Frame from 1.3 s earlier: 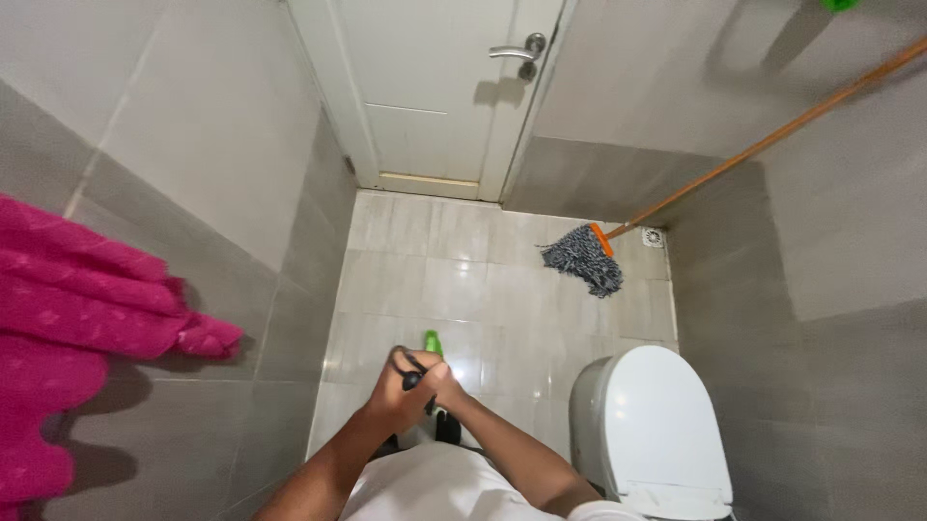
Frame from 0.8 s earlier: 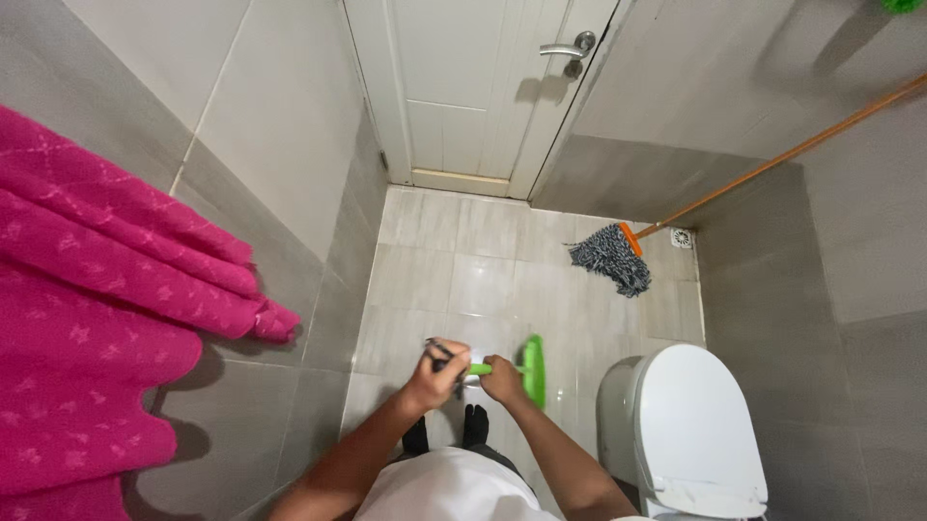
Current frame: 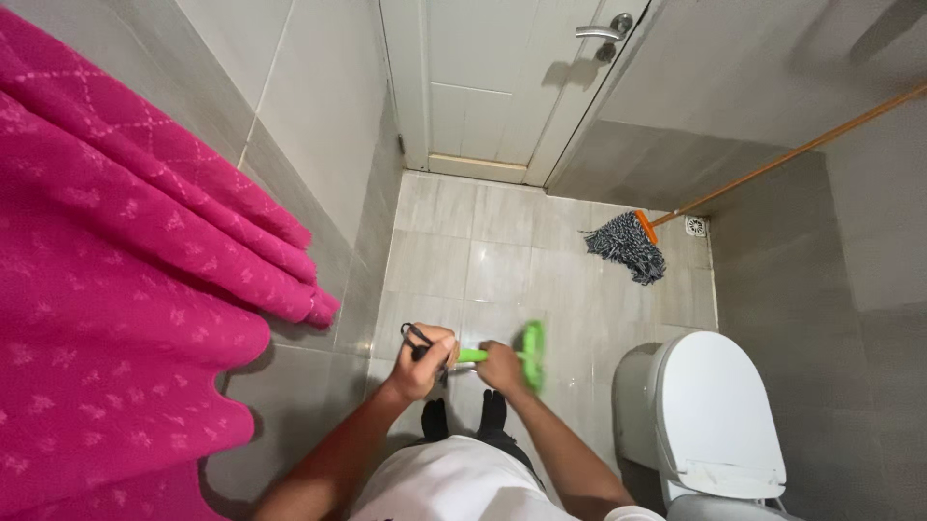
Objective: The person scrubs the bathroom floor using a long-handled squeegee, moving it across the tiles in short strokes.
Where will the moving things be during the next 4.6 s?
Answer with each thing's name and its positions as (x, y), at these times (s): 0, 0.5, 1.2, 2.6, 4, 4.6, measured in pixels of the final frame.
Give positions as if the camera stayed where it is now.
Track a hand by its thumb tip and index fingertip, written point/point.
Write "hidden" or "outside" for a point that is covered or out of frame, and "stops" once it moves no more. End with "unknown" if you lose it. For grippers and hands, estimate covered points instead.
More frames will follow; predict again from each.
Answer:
green long-handled floor squeegee: (495, 356) (456, 359) (547, 362) (581, 323) (570, 289) (521, 249)
left hand: (448, 341)/(439, 364) (460, 359)/(447, 371) (519, 351)/(506, 370) (655, 328)/(635, 347) (541, 262)/(527, 278) (526, 241)/(513, 254)
right hand: (480, 358)/(480, 355) (424, 367)/(427, 362) (517, 359)/(518, 356) (536, 327)/(535, 335) (538, 297)/(537, 296) (505, 274)/(498, 270)

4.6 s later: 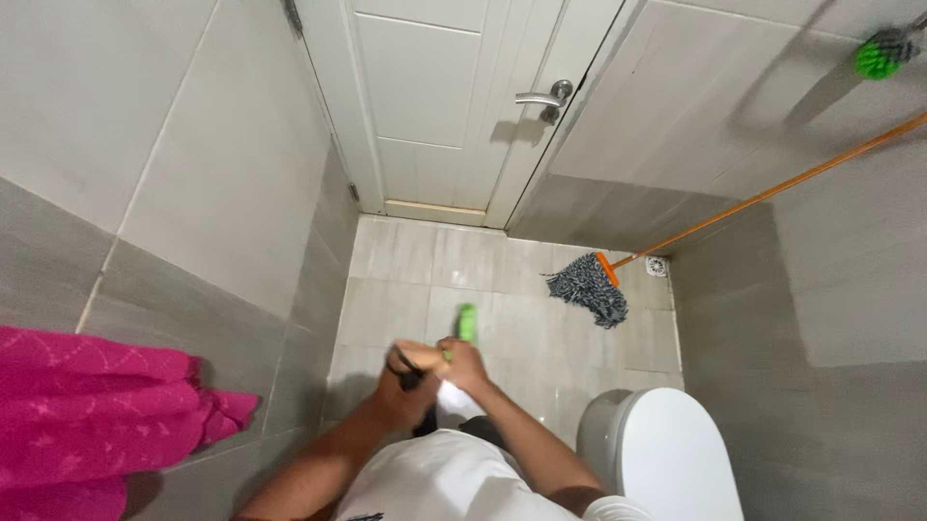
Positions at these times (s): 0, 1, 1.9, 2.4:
green long-handled floor squeegee: (452, 347) (489, 283) (517, 246) (513, 225)
left hand: (441, 366)/(428, 378) (459, 251)/(448, 272) (489, 186)/(475, 213) (560, 217)/(543, 232)
right hand: (444, 359)/(437, 354) (470, 294)/(470, 291) (491, 260)/(489, 262) (485, 244)/(482, 251)

